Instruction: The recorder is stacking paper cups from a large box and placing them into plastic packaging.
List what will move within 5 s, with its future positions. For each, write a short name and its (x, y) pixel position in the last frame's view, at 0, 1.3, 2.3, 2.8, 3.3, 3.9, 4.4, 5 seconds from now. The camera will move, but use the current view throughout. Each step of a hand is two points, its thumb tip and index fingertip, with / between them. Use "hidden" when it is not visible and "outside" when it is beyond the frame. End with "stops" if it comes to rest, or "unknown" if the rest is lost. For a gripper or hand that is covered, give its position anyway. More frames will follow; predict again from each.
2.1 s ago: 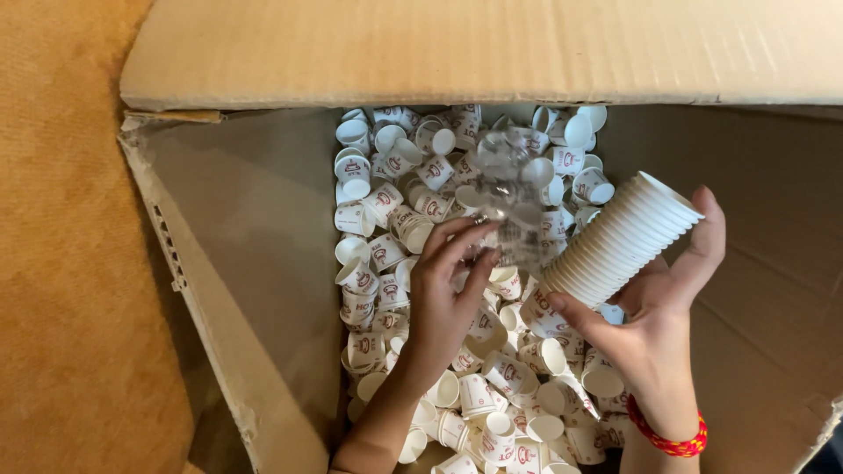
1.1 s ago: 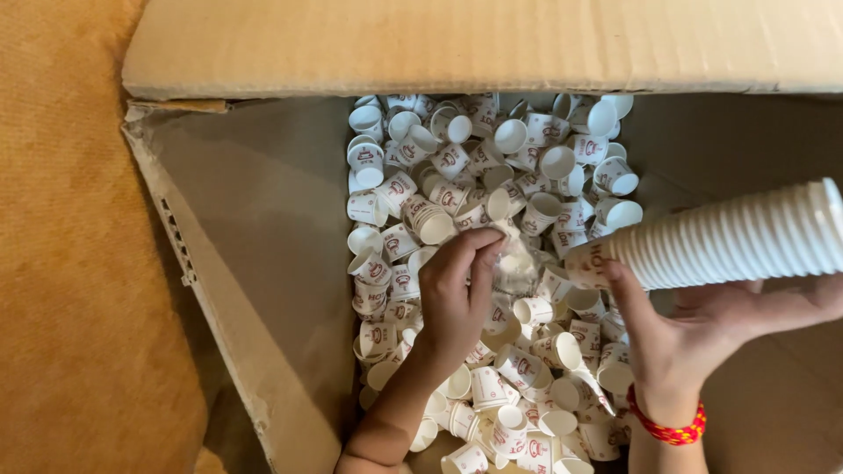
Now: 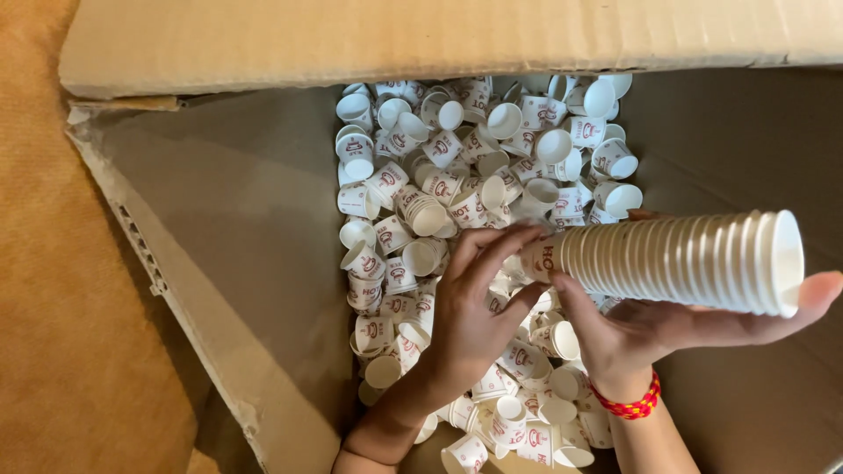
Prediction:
stack of white paper cups: (665, 259) (552, 240) (430, 208) (399, 223) (402, 223) (389, 236) (407, 246) (407, 213)
clear plastic packaging sleeve: (529, 237) hidden (515, 268) (484, 251) (494, 254) (490, 284) (495, 272) (499, 284)
left hand: (540, 286)/(533, 225) (555, 317)/(520, 212) (475, 243)/(397, 169) (435, 238)/(367, 192) (429, 243)/(391, 195) (448, 245)/(339, 215) (479, 260)/(386, 233) (454, 247)/(355, 199)
right hand: (561, 267)/(810, 309) (546, 298)/(606, 221) (503, 297)/(514, 248) (488, 286)/(489, 265) (494, 286)/(497, 270) (511, 288)/(492, 270) (494, 312)/(493, 293) (505, 292)/(510, 281)

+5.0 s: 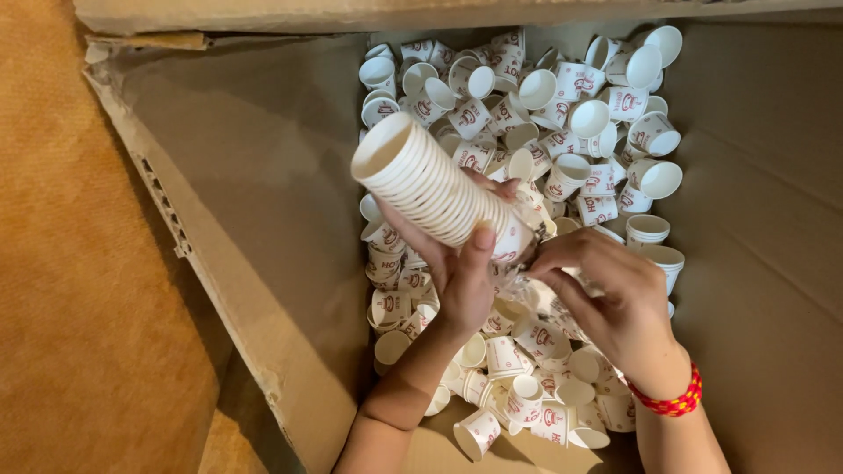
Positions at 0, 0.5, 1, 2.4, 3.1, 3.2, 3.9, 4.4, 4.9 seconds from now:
stack of white paper cups: (435, 191) (549, 197) (628, 161) (647, 175) (603, 176) (600, 177) (582, 192) (633, 191) (617, 209)
clear plastic packaging sleeve: (529, 270) (544, 265) (557, 260) (534, 243) (500, 274) (504, 274) (511, 304) (554, 330) (560, 348)
left hand: (484, 228)/(379, 174) (561, 261)/(514, 166) (562, 275)/(538, 183) (513, 214)/(519, 212) (500, 214)/(508, 208) (505, 208)/(514, 197) (499, 215)/(485, 205) (550, 251)/(552, 230) (551, 257)/(551, 236)
right hand: (534, 278)/(541, 267) (542, 271)/(572, 193) (556, 233)/(614, 162) (560, 239)/(754, 175) (540, 231)/(687, 141) (539, 235)/(680, 143) (517, 267)/(656, 154) (609, 267)/(682, 140) (608, 293)/(642, 150)

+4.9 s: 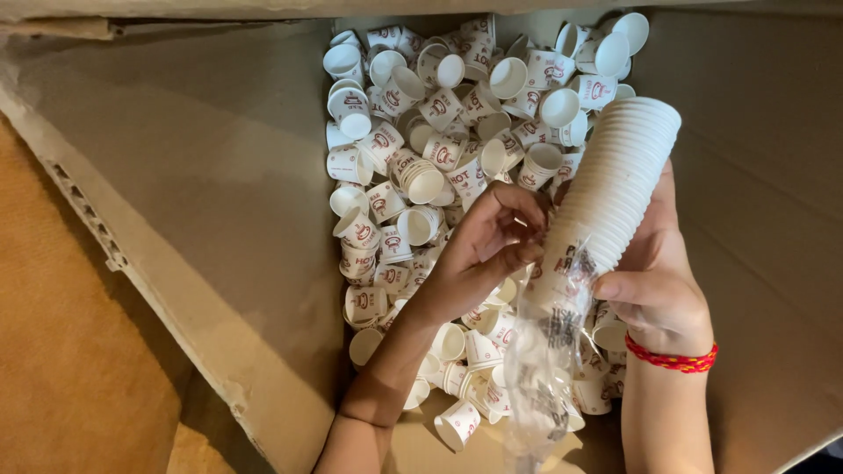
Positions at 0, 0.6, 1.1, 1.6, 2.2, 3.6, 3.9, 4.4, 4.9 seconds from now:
stack of white paper cups: (603, 198) (627, 192) (696, 202) (636, 240) (497, 189) (545, 210) (549, 206) (535, 218) (572, 203)
clear plastic packaging sleeve: (547, 342) (486, 284) (534, 215) (514, 177) (451, 92) (567, 137) (600, 148) (577, 171) (539, 211)
left hand: (537, 249)/(536, 226) (500, 219)/(512, 170) (549, 237)/(514, 205) (522, 229)/(515, 213) (464, 213)/(459, 195) (571, 282)/(528, 161) (527, 219)/(529, 176) (536, 222)/(525, 183) (520, 209)/(519, 206)
right hand: (596, 285)/(628, 136) (554, 270)/(716, 135) (583, 223)/(811, 255) (548, 223)/(627, 181) (510, 259)/(532, 245) (581, 218)/(575, 213) (605, 191)/(600, 193) (558, 252)/(542, 198) (562, 244)/(591, 181)

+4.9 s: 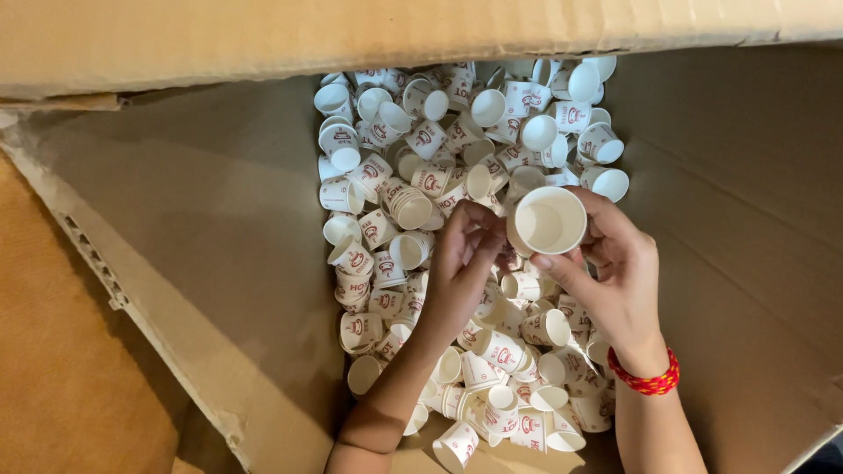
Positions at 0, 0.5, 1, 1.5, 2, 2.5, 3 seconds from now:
stack of white paper cups: (543, 221) (528, 240) (491, 258) (526, 269) (503, 267) (521, 256) (494, 224)
clear plastic packaging sleeve: (514, 230) (502, 225) (487, 256) (550, 254) (512, 256) (521, 258) (494, 224)
left hand: (497, 229)/(496, 226) (487, 240)/(487, 241) (517, 280)/(510, 280) (556, 310)/(539, 207) (523, 291)/(513, 234) (538, 297)/(517, 201) (530, 289)/(486, 215)
right hand: (536, 260)/(559, 200) (516, 279)/(525, 255) (518, 324)/(504, 285) (568, 292)/(566, 281) (564, 261)/(555, 243) (539, 287)/(524, 256) (508, 282)/(528, 256)

